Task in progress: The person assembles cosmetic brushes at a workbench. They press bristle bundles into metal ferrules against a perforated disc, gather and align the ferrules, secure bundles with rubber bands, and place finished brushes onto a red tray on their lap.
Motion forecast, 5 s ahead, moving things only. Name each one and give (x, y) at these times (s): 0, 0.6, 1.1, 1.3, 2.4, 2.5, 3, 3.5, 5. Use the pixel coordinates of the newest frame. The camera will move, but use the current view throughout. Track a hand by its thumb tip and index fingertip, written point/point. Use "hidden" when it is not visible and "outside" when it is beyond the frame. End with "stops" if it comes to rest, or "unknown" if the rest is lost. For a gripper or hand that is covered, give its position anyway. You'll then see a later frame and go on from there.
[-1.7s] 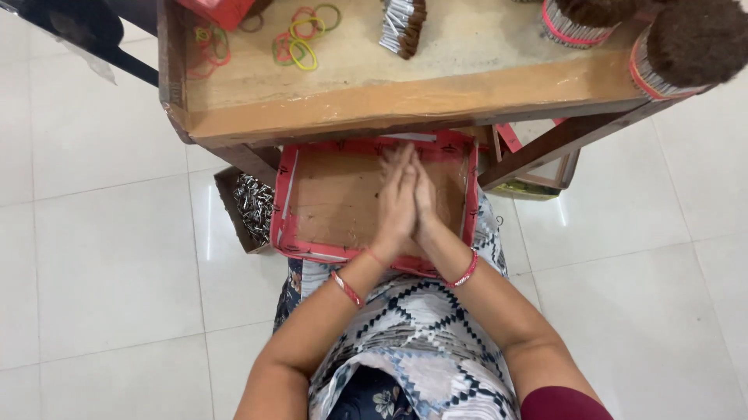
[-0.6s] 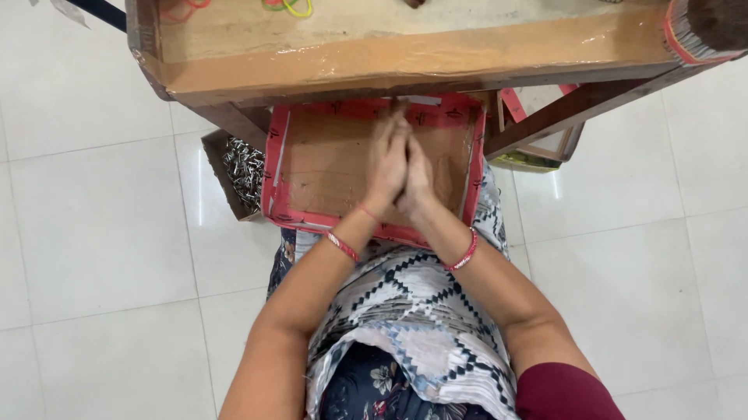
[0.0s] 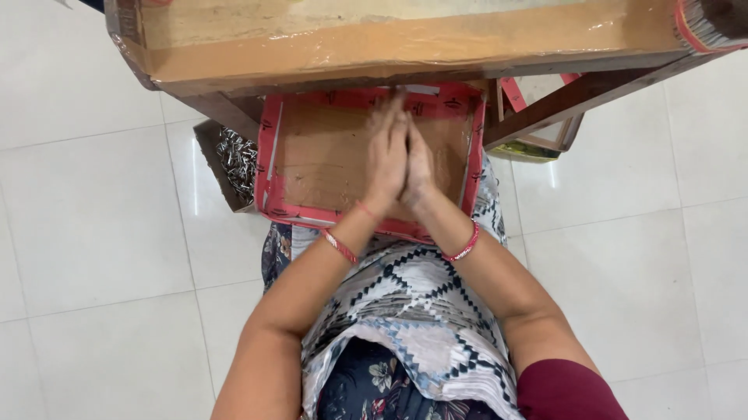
left hand: (407, 121)/(407, 97) (418, 120)/(417, 96) (423, 122)/(418, 99) (420, 119)/(421, 95) (410, 91)/(408, 65) (422, 99)/(418, 71) (432, 95)/(430, 65) (434, 96)/(430, 64) (428, 83)/(421, 53)
right hand: (407, 120)/(382, 113) (410, 119)/(389, 108) (423, 123)/(404, 107) (426, 117)/(405, 102) (424, 100)/(404, 83) (431, 99)/(407, 83) (443, 95)/(415, 76) (441, 96)/(413, 76) (440, 89)/(414, 71)

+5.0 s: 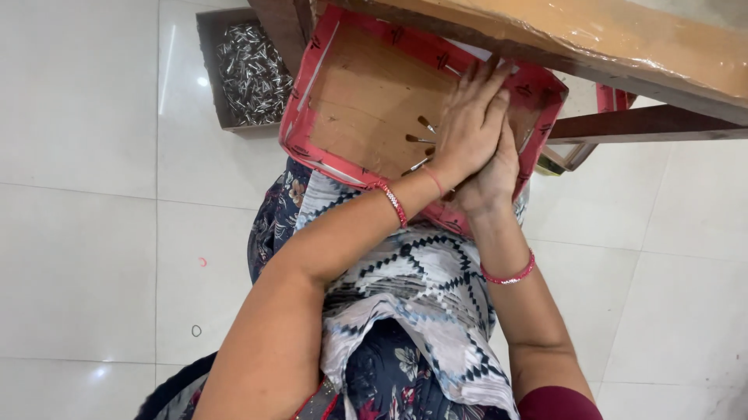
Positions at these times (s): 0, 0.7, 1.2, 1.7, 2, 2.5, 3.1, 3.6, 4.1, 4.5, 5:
bunch of brush heads with metal ferrules: hidden hidden hidden hidden hidden hidden (477, 150) (487, 164) (490, 170) (466, 161) (459, 168)
left hand: (512, 110)/(516, 78) (520, 119)/(527, 85) (524, 131)/(535, 101) (520, 115)/(535, 83) (494, 118)/(511, 86) (513, 113)/(525, 84) (505, 104)/(517, 76) (507, 134)/(521, 102) (511, 137)/(523, 110) (469, 131)/(501, 100) (455, 147)/(496, 105)
right hand: (519, 121)/(498, 91) (522, 125)/(503, 90) (536, 118)/(508, 83) (540, 105)/(507, 70) (541, 103)/(498, 67) (536, 106)/(500, 72) (538, 119)/(503, 83) (539, 141)/(513, 103) (536, 143)/(505, 107) (519, 160)/(484, 125) (525, 182)/(471, 126)

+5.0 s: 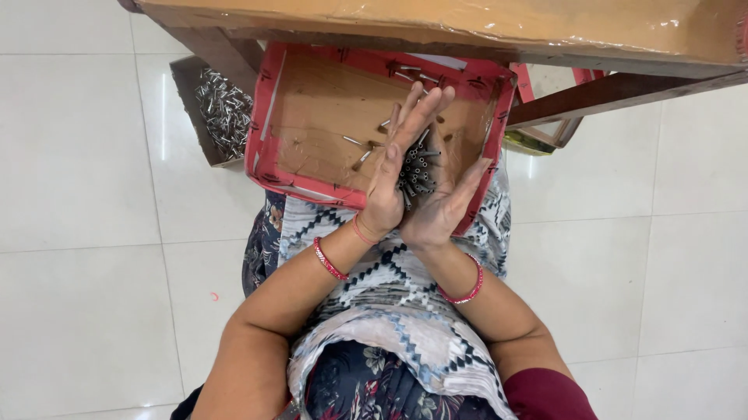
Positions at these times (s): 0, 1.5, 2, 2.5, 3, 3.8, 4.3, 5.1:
bunch of brush heads with metal ferrules: (416, 167) (399, 153) (397, 149) (403, 151) (401, 151) (399, 171) (398, 174) (413, 171)
left hand: (395, 149)/(433, 99) (418, 112)/(426, 84) (410, 109)/(422, 83) (420, 125)/(434, 94) (417, 130)/(429, 95) (375, 161)/(395, 96) (374, 156)/(393, 95) (400, 148)/(416, 106)
right hand: (487, 167)/(426, 121) (445, 120)/(418, 94) (435, 116)/(417, 101) (437, 114)/(409, 91) (430, 113)/(396, 91) (469, 160)/(406, 115) (415, 161)/(399, 120) (442, 135)/(402, 115)

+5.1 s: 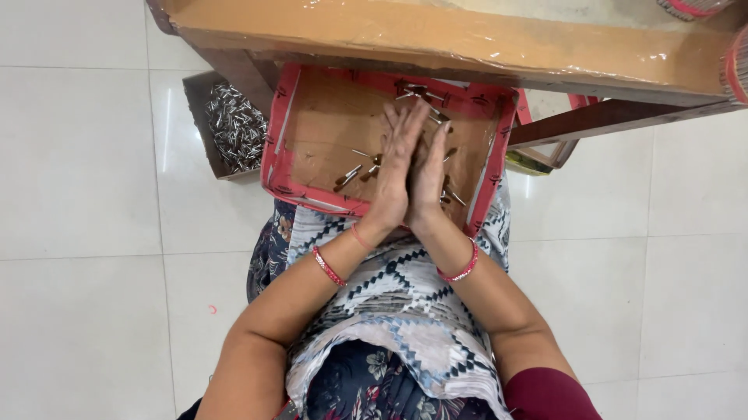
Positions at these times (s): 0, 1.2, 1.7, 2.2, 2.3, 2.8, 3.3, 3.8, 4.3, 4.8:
bunch of brush heads with metal ferrules: (414, 167) (408, 159) (404, 161) (403, 172) (402, 174) (397, 177) (384, 180) (384, 179) (387, 181) (403, 186)
red-edged cardboard tray: (388, 147) (388, 147) (388, 147) (388, 147) (388, 147) (388, 147) (388, 147) (388, 147) (393, 147) (372, 148)
left hand: (401, 144)/(415, 102) (359, 139)/(362, 104) (389, 143)/(389, 115) (381, 155)/(383, 122) (376, 158)/(388, 134) (341, 152)/(337, 130) (372, 170)/(361, 119) (368, 177)/(359, 131) (373, 242)/(376, 225) (387, 179)/(364, 158)
right hand: (443, 129)/(402, 112) (404, 145)/(403, 125) (396, 153)/(394, 138) (394, 157)/(402, 140) (392, 158)/(398, 141) (391, 160)/(397, 141) (392, 164)/(390, 153) (387, 172)/(390, 150) (405, 186)/(399, 174) (532, 174)/(477, 194)

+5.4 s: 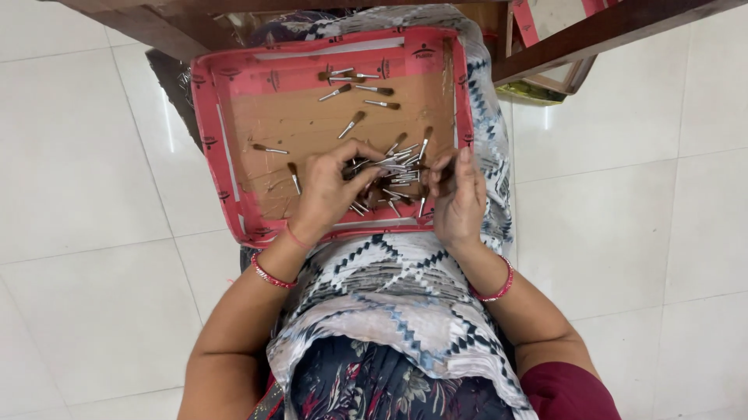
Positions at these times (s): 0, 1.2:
bunch of brush heads with metal ferrules: (386, 178) (360, 178)
left hand: (379, 173)/(379, 160) (359, 178)/(352, 161)
right hand: (475, 153)/(443, 168) (381, 178)/(384, 167)

